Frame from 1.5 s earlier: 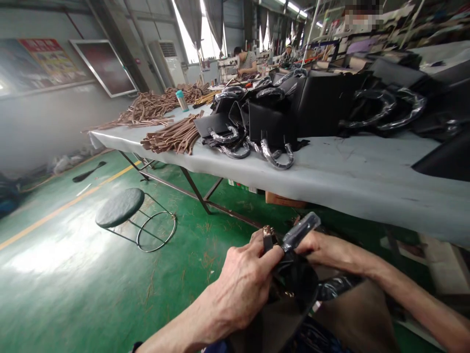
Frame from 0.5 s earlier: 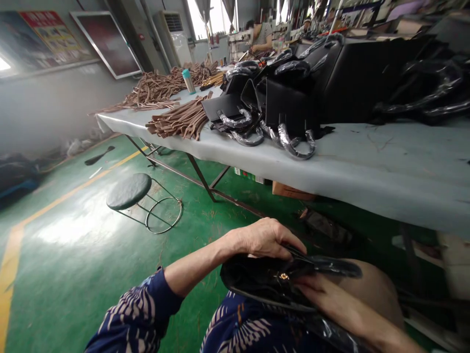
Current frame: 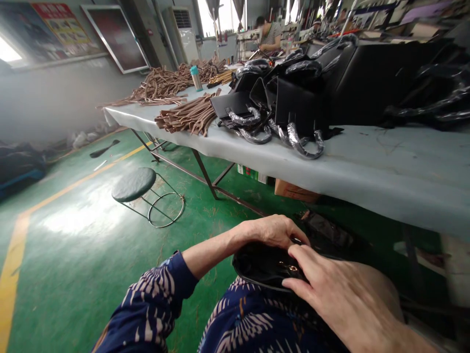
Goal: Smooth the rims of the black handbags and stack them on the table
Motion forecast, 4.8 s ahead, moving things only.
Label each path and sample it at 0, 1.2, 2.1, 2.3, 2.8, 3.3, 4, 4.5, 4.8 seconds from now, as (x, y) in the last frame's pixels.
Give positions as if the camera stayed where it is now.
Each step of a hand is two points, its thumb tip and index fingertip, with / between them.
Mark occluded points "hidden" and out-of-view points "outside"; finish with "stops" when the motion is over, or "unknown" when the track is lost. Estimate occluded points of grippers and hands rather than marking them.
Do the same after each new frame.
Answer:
black handbag with gold clasp: (275, 269) (292, 275) (279, 245) (289, 248) (310, 286) (304, 277) (308, 270) (314, 279) (316, 280)
left hand: (298, 252)/(309, 251) (298, 255)/(312, 257) (342, 325)/(325, 289) (340, 340)/(321, 286) (275, 256)/(283, 258) (272, 239)/(279, 237) (278, 232)/(289, 229) (310, 241)/(306, 245) (310, 241)/(310, 241)
right hand: (293, 274)/(288, 261) (323, 269)/(331, 271) (308, 261)/(299, 256) (306, 255)/(299, 250) unknown

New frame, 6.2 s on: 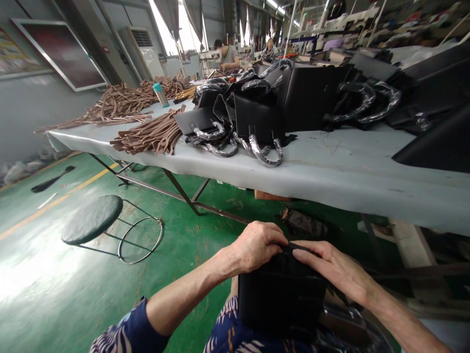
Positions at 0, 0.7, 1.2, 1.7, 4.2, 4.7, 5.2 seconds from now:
black handbag with gold clasp: (283, 292) (283, 294) (282, 291) (281, 294) (290, 265) (288, 300) (284, 301)
left hand: (279, 248)/(291, 251) (283, 250)/(287, 253) (279, 246)/(280, 253) (283, 251)/(283, 256) unknown
right hand: (294, 249)/(279, 246) (296, 252)/(282, 246) (297, 254)/(281, 246) (292, 257)/(287, 255) (313, 264)/(313, 267) (299, 261)/(299, 271) (293, 260)/(294, 266)

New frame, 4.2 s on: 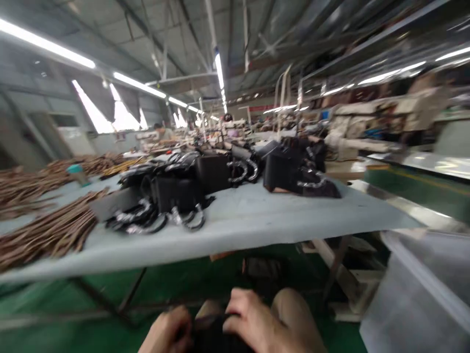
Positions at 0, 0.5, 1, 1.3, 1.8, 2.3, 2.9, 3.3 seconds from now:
black handbag with gold clasp: (211, 335) outside outside outside outside outside outside (223, 328)
right hand: (227, 320)/(230, 324) (218, 324)/(221, 338) (215, 327)/(218, 335) (211, 327)/(211, 334) (208, 324)/(210, 337) (205, 329)/(211, 335) (206, 306)/(216, 313) (219, 277)/(219, 285)

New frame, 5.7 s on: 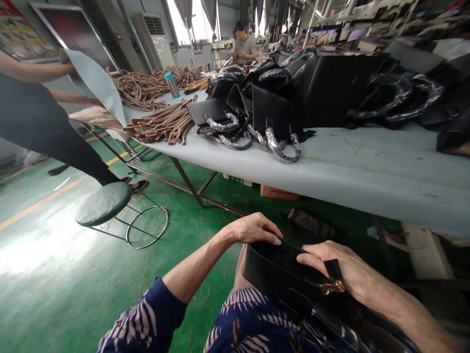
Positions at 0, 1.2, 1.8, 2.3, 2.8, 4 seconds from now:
black handbag with gold clasp: (294, 286) (302, 256) (309, 253) (266, 289) (262, 288) (261, 286)
left hand: (282, 245)/(285, 243) (274, 246)/(267, 232) (288, 247)/(289, 228) (250, 266)/(265, 250) (263, 253)/(269, 248) (262, 242)/(262, 246)
right hand: (300, 256)/(317, 273) (321, 217)/(314, 218) (337, 213)/(336, 221) (307, 266)/(319, 285) (301, 254)/(304, 269) (289, 244)/(281, 242)

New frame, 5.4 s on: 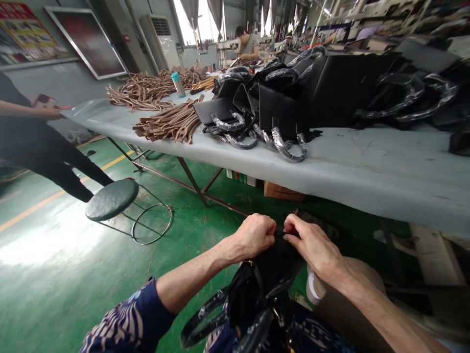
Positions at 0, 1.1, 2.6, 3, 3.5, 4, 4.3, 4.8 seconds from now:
black handbag with gold clasp: (266, 281) (265, 280) (286, 294) (288, 291) (285, 288) (285, 281) stops
left hand: (269, 238)/(269, 241) (277, 239)/(280, 240) (270, 255)/(278, 246) (269, 248)/(269, 251) (259, 241)/(268, 234) (263, 231)/(268, 231) (262, 232)/(266, 231) (245, 237)/(253, 226)
right hand: (288, 236)/(285, 235) (283, 244)/(277, 236) (306, 249)/(309, 259) (306, 249)/(310, 259) (302, 242)/(312, 255) (303, 239)/(315, 252) stops

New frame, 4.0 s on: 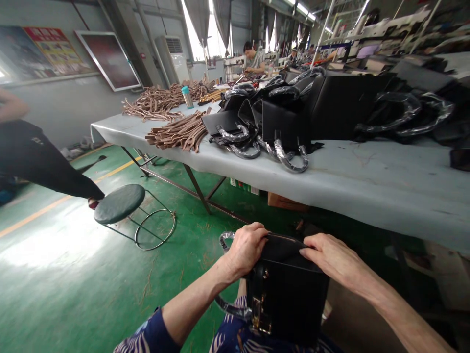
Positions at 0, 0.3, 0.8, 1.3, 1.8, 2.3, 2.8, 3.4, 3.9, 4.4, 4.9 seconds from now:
left hand: (265, 240)/(270, 240) (264, 241)/(268, 240) (248, 245)/(255, 235) (258, 240)/(259, 239) (258, 239)/(259, 240) (256, 239)/(258, 241) (264, 250)/(263, 251) (261, 240)/(265, 242) (264, 247)/(264, 249) (273, 240)/(270, 242) (273, 241)/(272, 244)
right hand: (305, 249)/(317, 263) (305, 250)/(316, 261) (305, 250)/(318, 261) (304, 250)/(317, 260) (304, 249)/(318, 260) (304, 248)/(317, 259) (302, 243)/(308, 253) (300, 240)/(305, 249) (303, 240)/(306, 250) (303, 242)/(316, 258) (302, 250)/(304, 247)

